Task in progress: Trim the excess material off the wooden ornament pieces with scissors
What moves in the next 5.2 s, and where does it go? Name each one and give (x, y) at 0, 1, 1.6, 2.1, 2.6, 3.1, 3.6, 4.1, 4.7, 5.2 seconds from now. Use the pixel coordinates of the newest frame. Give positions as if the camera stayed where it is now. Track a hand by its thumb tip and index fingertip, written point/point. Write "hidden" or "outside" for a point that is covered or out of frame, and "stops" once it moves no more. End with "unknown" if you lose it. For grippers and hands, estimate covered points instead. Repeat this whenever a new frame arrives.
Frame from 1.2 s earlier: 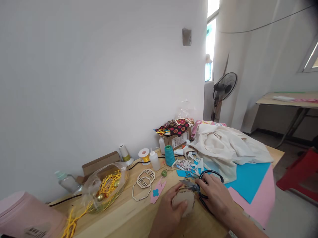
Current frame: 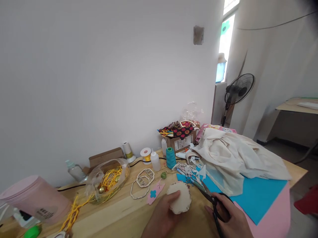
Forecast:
black-handled scissors: (214, 201) (179, 198) (176, 208) (177, 214) (179, 216) (181, 207) (182, 215) (182, 207) (180, 207) (176, 208)
round wooden ornament with fabric edge: (179, 198) (160, 208) (153, 213) (148, 216) (147, 214) (154, 215) (150, 214) (155, 216) (162, 216) (161, 221)
left hand: (181, 187)/(183, 185) (162, 204)/(163, 202) (159, 210)/(157, 202) (151, 209)/(153, 197) (152, 213)/(153, 199) (157, 214)/(154, 202) (154, 212)/(156, 203) (165, 227)/(161, 202) (152, 218)/(157, 212) (158, 214)/(161, 202)
right hand: (207, 205)/(208, 193) (168, 203)/(172, 194) (178, 208)/(173, 200) (181, 218)/(173, 212) (184, 222)/(176, 213) (183, 212)/(177, 200) (186, 221)/(177, 211) (177, 212)/(174, 198) (170, 210)/(167, 199) (179, 217)/(173, 203)

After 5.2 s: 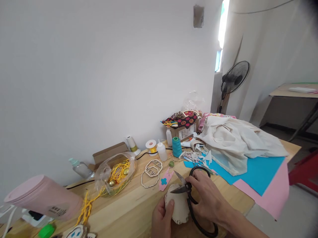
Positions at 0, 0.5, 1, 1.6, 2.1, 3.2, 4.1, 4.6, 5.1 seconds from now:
black-handled scissors: (189, 190) (192, 187) (194, 188) (216, 179) (238, 178) (198, 179) (191, 190) (193, 185) (194, 195)
round wooden ornament with fabric edge: (177, 203) (174, 203) (185, 211) (185, 212) (193, 191) (181, 189) (174, 202) (179, 209) (175, 207)
left hand: (174, 197)/(174, 187) (168, 194)/(168, 189) (180, 194)/(178, 191) (177, 196)/(179, 192) (191, 174)/(196, 177) (180, 185)/(179, 176) (176, 197)/(167, 188) (177, 203)/(170, 197) (175, 203)/(168, 194)
right hand: (193, 197)/(186, 186) (192, 196)/(186, 182) (195, 191)/(188, 181) (204, 176)/(201, 170) (223, 175)/(223, 168) (188, 183)/(187, 176) (193, 194)/(189, 187) (198, 192)/(190, 183) (200, 201)/(191, 193)

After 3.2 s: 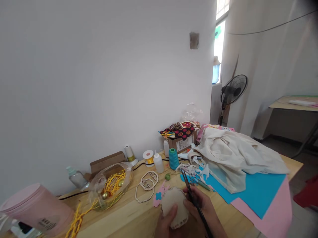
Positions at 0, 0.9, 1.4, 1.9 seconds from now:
black-handled scissors: (192, 196) (186, 208) (188, 202) (189, 214)
round wooden ornament with fabric edge: (175, 207) (168, 221) (173, 230) (168, 227)
left hand: (174, 202)/(174, 191) (170, 216)/(162, 205) (170, 222)/(164, 214) (169, 222)/(162, 211)
right hand: (181, 200)/(182, 192) (188, 213)/(184, 205) (194, 211)/(186, 200) (194, 222)/(186, 211)

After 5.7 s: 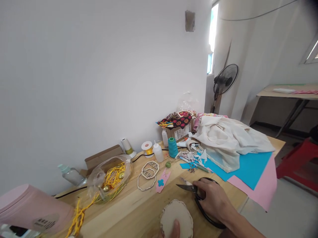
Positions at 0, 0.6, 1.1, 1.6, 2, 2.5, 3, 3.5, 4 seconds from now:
black-handled scissors: (195, 190) (192, 190) (194, 185) (193, 184) (191, 192) (191, 191) (191, 193) (192, 186) (195, 193)
round wooden ornament with fabric edge: hidden hidden (184, 207) (168, 196) (169, 197) (169, 197) (167, 199) (168, 201) (172, 196)
right hand: (204, 199)/(193, 193) (191, 194)/(181, 188) (187, 189)/(185, 183) (187, 191)/(186, 183) (196, 194)/(188, 188) (197, 195)/(189, 190) (196, 194)/(188, 192) (198, 191)/(190, 184) (201, 197)/(191, 192)

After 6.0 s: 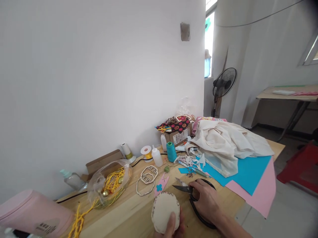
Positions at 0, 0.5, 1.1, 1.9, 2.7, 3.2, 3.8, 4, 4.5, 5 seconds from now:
black-handled scissors: (191, 191) (190, 191) (191, 192) (190, 194) (190, 196) (190, 197) (192, 199) (192, 199) (190, 198) (192, 195)
round wooden ornament with fabric edge: hidden hidden (165, 203) (166, 205) (167, 204) (168, 203) (167, 205) (168, 204) (167, 206) (146, 217)
right hand: (198, 197)/(188, 188) (187, 196)/(183, 186) (194, 197)/(187, 192) (191, 199)/(186, 191) (193, 200)/(186, 194) (191, 199)/(186, 195) (194, 201)/(188, 195) (194, 202)/(188, 198) (192, 201)/(187, 195) (192, 201)/(188, 193)

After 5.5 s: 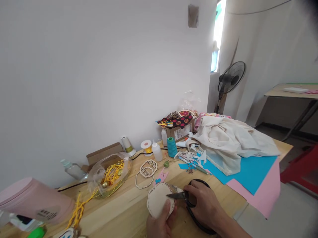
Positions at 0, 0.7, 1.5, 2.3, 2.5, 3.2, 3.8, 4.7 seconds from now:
black-handled scissors: (186, 196) (186, 199) (187, 188) (183, 187) (181, 187) (180, 187) (184, 181) (181, 187)
round wooden ornament with fabric edge: (160, 202) (160, 202) (158, 185) (161, 192) (159, 192) (159, 193) (162, 198) (156, 194)
left hand: (168, 201)/(164, 194) (170, 201)/(165, 194) (163, 184)/(160, 173) (167, 194)/(161, 177) (166, 194)/(159, 178) (167, 192)/(161, 179) (166, 195)/(163, 189) (161, 192)/(160, 185)
right hand: (190, 201)/(184, 194) (188, 204)/(183, 197) (187, 189)/(185, 184) (181, 203)/(183, 188) (180, 202)/(181, 188) (181, 195)/(179, 187) (181, 184)/(181, 180) (181, 193)/(179, 186)

